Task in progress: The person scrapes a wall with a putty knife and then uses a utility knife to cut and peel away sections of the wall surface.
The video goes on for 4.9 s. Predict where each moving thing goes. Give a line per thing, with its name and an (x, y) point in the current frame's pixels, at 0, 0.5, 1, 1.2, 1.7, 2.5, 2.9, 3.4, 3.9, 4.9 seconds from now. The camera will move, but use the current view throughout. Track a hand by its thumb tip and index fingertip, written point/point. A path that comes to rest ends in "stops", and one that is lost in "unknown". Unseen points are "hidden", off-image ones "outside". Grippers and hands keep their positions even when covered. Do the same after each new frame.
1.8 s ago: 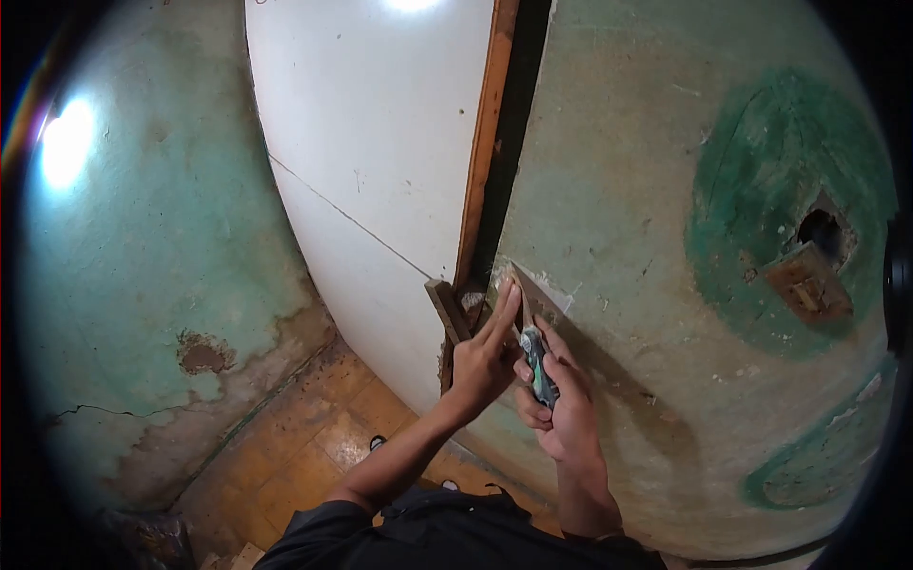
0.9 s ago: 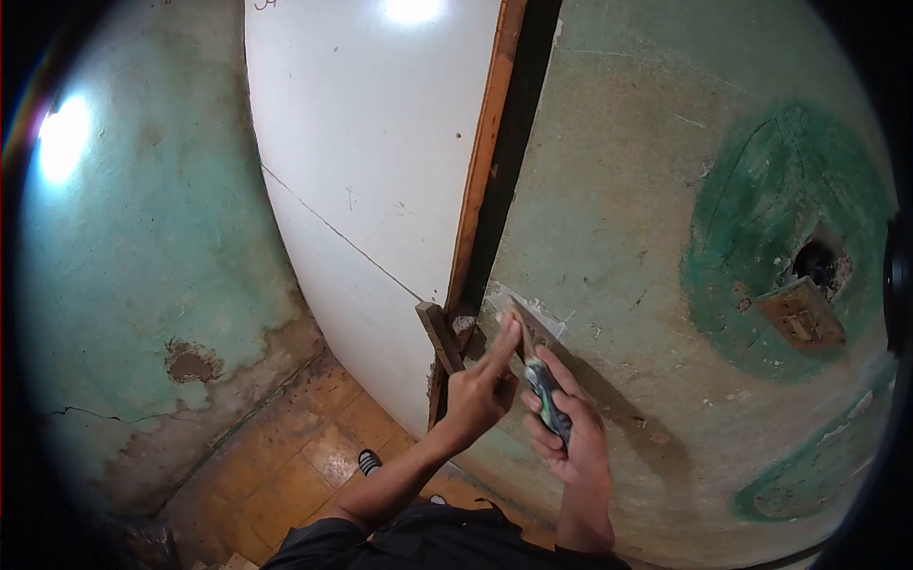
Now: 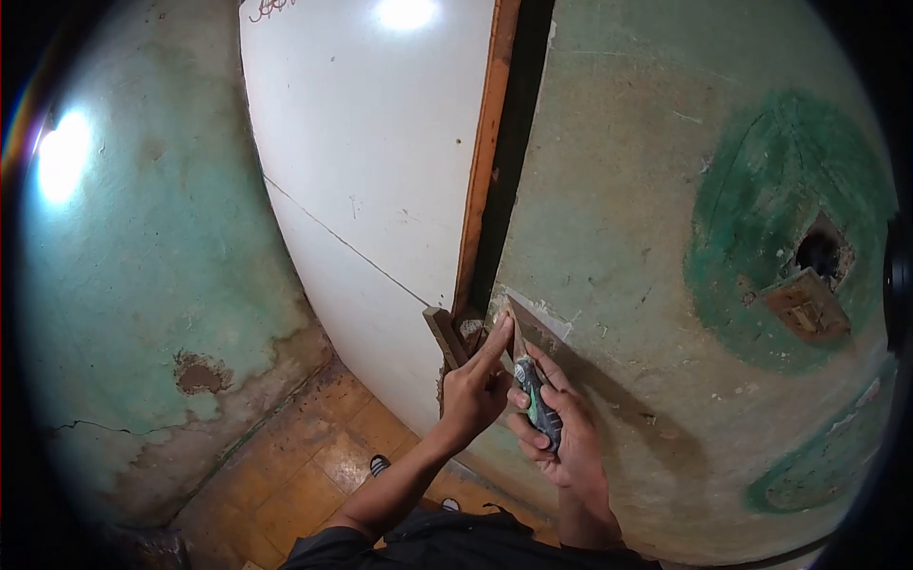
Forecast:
putty knife with green and black handle: (524, 366) (526, 366) (535, 380) (524, 368) (525, 366) (532, 381) (523, 372) (533, 380) (524, 385) (516, 366)
left hand: (502, 375)/(508, 321) (510, 377)/(513, 317) (509, 392)/(521, 334) (515, 385)/(510, 320) (510, 386)/(511, 326) (506, 388)/(520, 335) (501, 386)/(510, 329) (516, 392)/(519, 333) (509, 387)/(517, 336) (506, 373)/(506, 320)
right hand: (552, 388)/(531, 348) (551, 387)/(531, 348) (558, 405)/(540, 364) (553, 397)/(535, 356) (556, 386)/(530, 348) (554, 404)/(537, 365) (549, 392)/(530, 354) (557, 400)/(537, 366) (541, 407)/(525, 371) (541, 384)/(518, 356)

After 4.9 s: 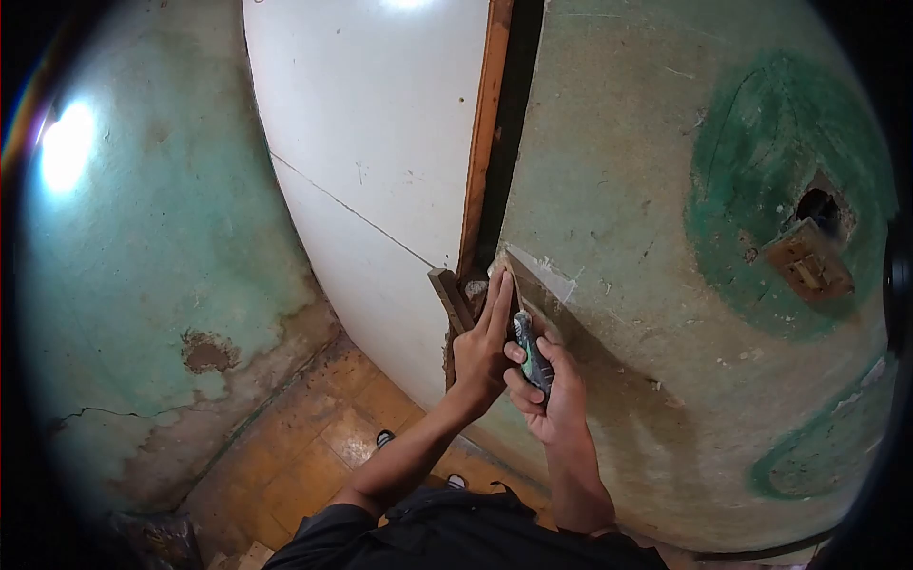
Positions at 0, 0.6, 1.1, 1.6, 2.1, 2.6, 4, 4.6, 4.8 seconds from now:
putty knife with green and black handle: (521, 322) (518, 324) (522, 324) (523, 334) (527, 329) (545, 341) (541, 326) (499, 390) (468, 416)
left hand: (511, 331)/(510, 275) (505, 336)/(508, 277) (510, 331)/(507, 275) (507, 340)/(505, 281) (515, 342)/(509, 280) (519, 348)/(532, 294) (514, 344)/(513, 278) (463, 366)/(462, 355) (461, 382)/(476, 385)
right hand: (545, 340)/(522, 312) (542, 343)/(520, 314) (545, 342)/(523, 316) (544, 348)/(521, 324) (552, 349)/(530, 322) (575, 352)/(548, 332) (572, 340)/(547, 337) (505, 416)/(501, 384) (475, 439)/(469, 412)

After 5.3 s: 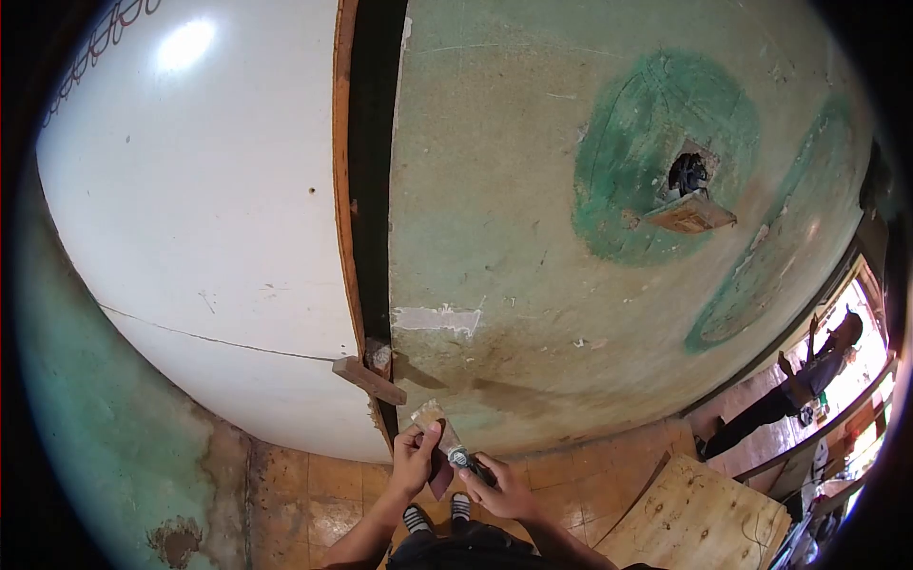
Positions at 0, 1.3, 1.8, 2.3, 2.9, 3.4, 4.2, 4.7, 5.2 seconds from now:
putty knife with green and black handle: (456, 455) (518, 373) (496, 363) (492, 355) (486, 357) (517, 361) (497, 366) (436, 361) (456, 362)
dark red sandpaper piece: (439, 476) (516, 400) (501, 391) (495, 378) (488, 380) (513, 387) (497, 393) (441, 387) (459, 387)
left hand: (435, 424)/(445, 430) (473, 341)/(487, 341) (453, 339)/(474, 347) (444, 332)/(466, 339) (440, 332)/(461, 339) (469, 332)/(487, 349) (450, 335)/(469, 344) (394, 334)/(417, 335) (411, 334)/(435, 333)
right hand: (461, 476)/(459, 466) (555, 382)/(517, 364) (538, 375)/(504, 358) (541, 360)/(503, 353) (531, 359)/(494, 355) (560, 362)/(520, 355) (542, 369)/(505, 364) (481, 368)/(450, 362) (501, 368)/(468, 362)

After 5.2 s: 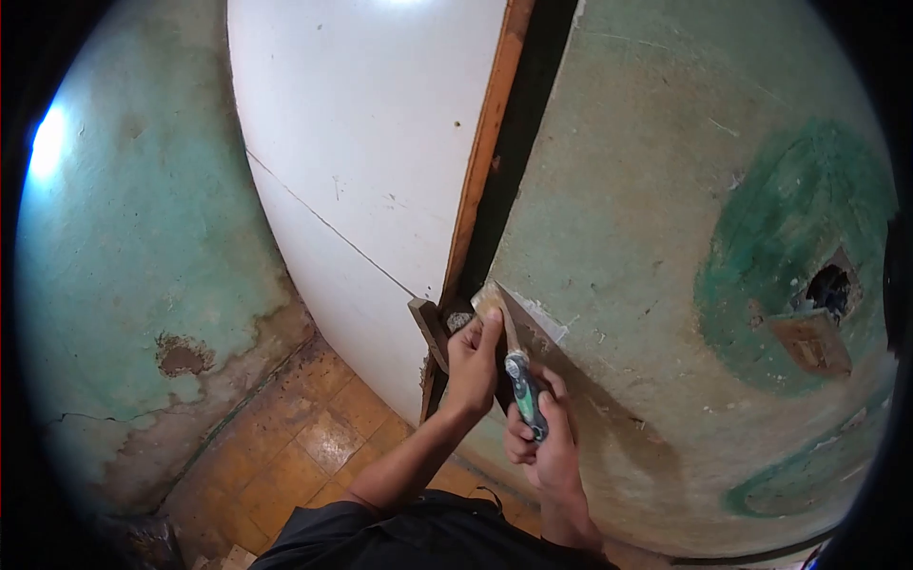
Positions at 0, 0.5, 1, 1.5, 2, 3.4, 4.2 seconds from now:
right hand: (549, 392)/(526, 369) (549, 395)/(528, 370) (558, 403)/(537, 375) (560, 406)/(542, 403) (542, 408)/(533, 403) (540, 400)/(531, 395) (544, 407)/(537, 402)

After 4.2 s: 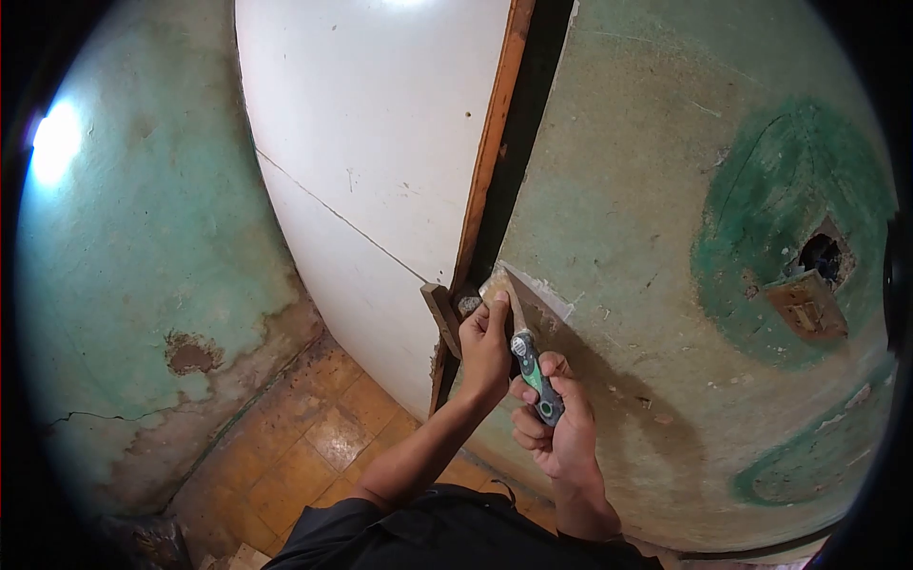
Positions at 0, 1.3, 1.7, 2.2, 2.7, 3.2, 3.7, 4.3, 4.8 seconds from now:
left hand: (500, 297)/(520, 308) (497, 294)/(518, 309) (497, 298)/(518, 312) (494, 288)/(514, 304) (502, 294)/(522, 309) (500, 296)/(519, 307) (512, 305)/(533, 332) (514, 300)/(528, 335) (508, 290)/(526, 328)

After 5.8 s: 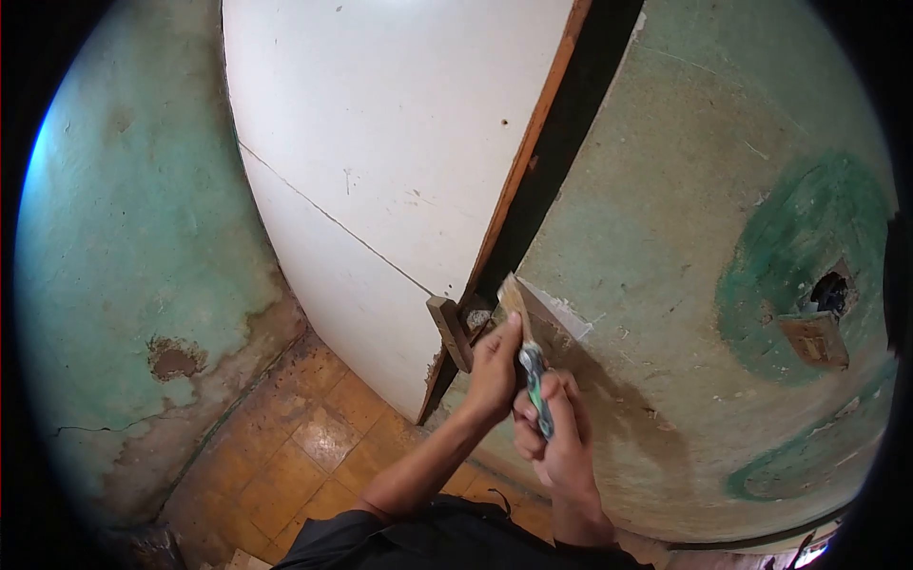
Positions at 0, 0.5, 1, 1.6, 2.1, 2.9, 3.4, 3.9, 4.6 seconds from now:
putty knife with green and black handle: (531, 356) (549, 378) (541, 371) (527, 350) (549, 374) (537, 378) (547, 390) (530, 373) (536, 387)
left hand: (512, 315)/(532, 343) (531, 332)/(549, 361) (524, 327)/(544, 352) (508, 305)/(530, 331) (531, 329)/(550, 361) (523, 328)/(538, 362) (535, 333)/(551, 369) (515, 330)/(537, 359) (518, 338)/(540, 366)
right hand: (557, 388)/(545, 396) (567, 405)/(559, 411) (561, 401)/(552, 409) (551, 385)/(544, 389) (566, 406)/(558, 413) (552, 412)/(543, 418) (563, 421)/(553, 427) (544, 407)/(536, 410) (555, 420)/(543, 426)

